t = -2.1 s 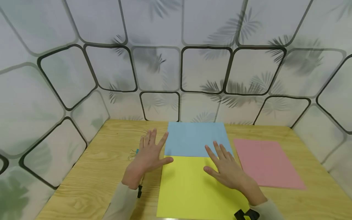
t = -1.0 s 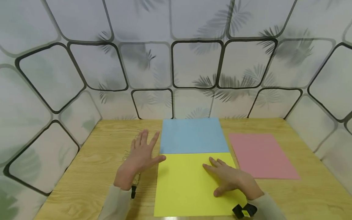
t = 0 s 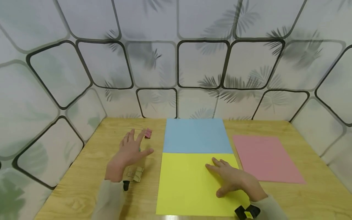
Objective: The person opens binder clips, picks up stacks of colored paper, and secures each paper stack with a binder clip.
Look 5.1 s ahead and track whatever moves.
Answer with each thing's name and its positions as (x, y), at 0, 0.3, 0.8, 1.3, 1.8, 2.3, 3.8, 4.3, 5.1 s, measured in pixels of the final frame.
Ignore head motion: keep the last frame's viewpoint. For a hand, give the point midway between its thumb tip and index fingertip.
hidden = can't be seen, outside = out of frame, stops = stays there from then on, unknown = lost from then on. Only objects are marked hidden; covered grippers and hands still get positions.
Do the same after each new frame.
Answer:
blue binder clip: (135, 151) (135, 151) (135, 151) (135, 151) (135, 151) (135, 154) (138, 142) (138, 136) (135, 134)
left hand: (149, 139) (140, 140) (137, 145) (133, 146) (131, 149) (129, 150) (130, 141) (132, 136) (133, 133)

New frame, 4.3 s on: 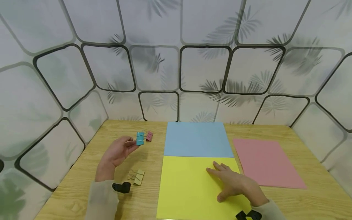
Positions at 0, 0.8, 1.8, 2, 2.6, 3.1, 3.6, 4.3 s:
blue binder clip: (140, 138) (138, 136) (133, 128) (133, 128) (135, 125) (133, 126) (136, 127) (137, 128)
left hand: (133, 138) (135, 136) (129, 134) (128, 135) (132, 130) (134, 132) (139, 134) (139, 134)

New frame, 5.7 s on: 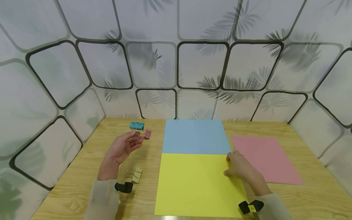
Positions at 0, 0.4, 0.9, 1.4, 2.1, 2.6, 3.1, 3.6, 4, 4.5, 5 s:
blue binder clip: (137, 126) (134, 126) (132, 125) (133, 126) (132, 125) (131, 125) (130, 125) (128, 124) (129, 124) (131, 124) (133, 125)
yellow paper stack: (199, 183) (199, 183) (199, 183) (199, 183) (198, 183) (199, 183) (199, 183) (202, 182) (199, 184) (202, 179) (205, 172)
left hand: (138, 133) (135, 131) (134, 131) (135, 132) (134, 132) (133, 132) (132, 132) (131, 131) (131, 131) (133, 131) (135, 131)
right hand: (225, 167) (225, 164) (226, 163) (229, 163) (227, 163) (227, 167) (227, 163) (231, 162) (231, 162) (229, 159) (233, 148)

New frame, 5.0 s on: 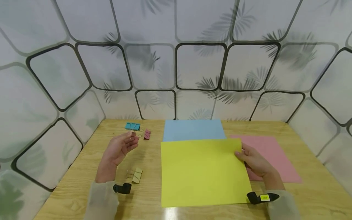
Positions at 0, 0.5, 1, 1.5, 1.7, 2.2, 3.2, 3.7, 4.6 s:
blue binder clip: (133, 126) (133, 127) (134, 127) (127, 125) (127, 125) (129, 125) (134, 126) (135, 125) (144, 130)
yellow paper stack: (205, 172) (207, 165) (207, 155) (207, 147) (208, 142) stops
left hand: (134, 133) (135, 133) (135, 133) (126, 131) (126, 131) (130, 129) (129, 130) (133, 130) (141, 136)
right hand: (232, 148) (235, 140) (238, 137) (239, 129) (242, 128) stops

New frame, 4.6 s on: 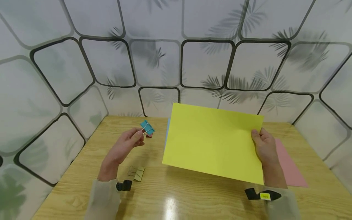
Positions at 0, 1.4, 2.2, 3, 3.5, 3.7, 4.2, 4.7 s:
blue binder clip: (147, 128) (155, 136) (157, 141) (157, 144) (158, 145) (159, 145) (160, 146) (160, 142)
yellow paper stack: (215, 142) (211, 145) (210, 149) stops
left hand: (144, 134) (148, 141) (146, 145) (149, 147) (147, 147) (148, 147) (150, 147) (151, 144)
right hand: (250, 128) (246, 128) (243, 130) stops

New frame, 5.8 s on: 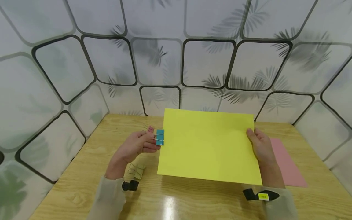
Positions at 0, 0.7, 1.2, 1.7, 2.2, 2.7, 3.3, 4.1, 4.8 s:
blue binder clip: (159, 137) (158, 131) (155, 129) (157, 129) (157, 130) (159, 131) (159, 131) (159, 131) (160, 136)
yellow paper stack: (209, 145) (208, 138) (208, 138) (211, 139) (209, 140) (208, 141) (207, 141) (205, 139) (206, 143)
left hand: (156, 137) (152, 130) (151, 128) (152, 128) (152, 130) (154, 130) (153, 129) (152, 128) (154, 136)
right hand: (245, 129) (242, 134) (241, 139) (243, 138) (241, 139) (240, 139) (239, 138) (237, 139) (236, 146)

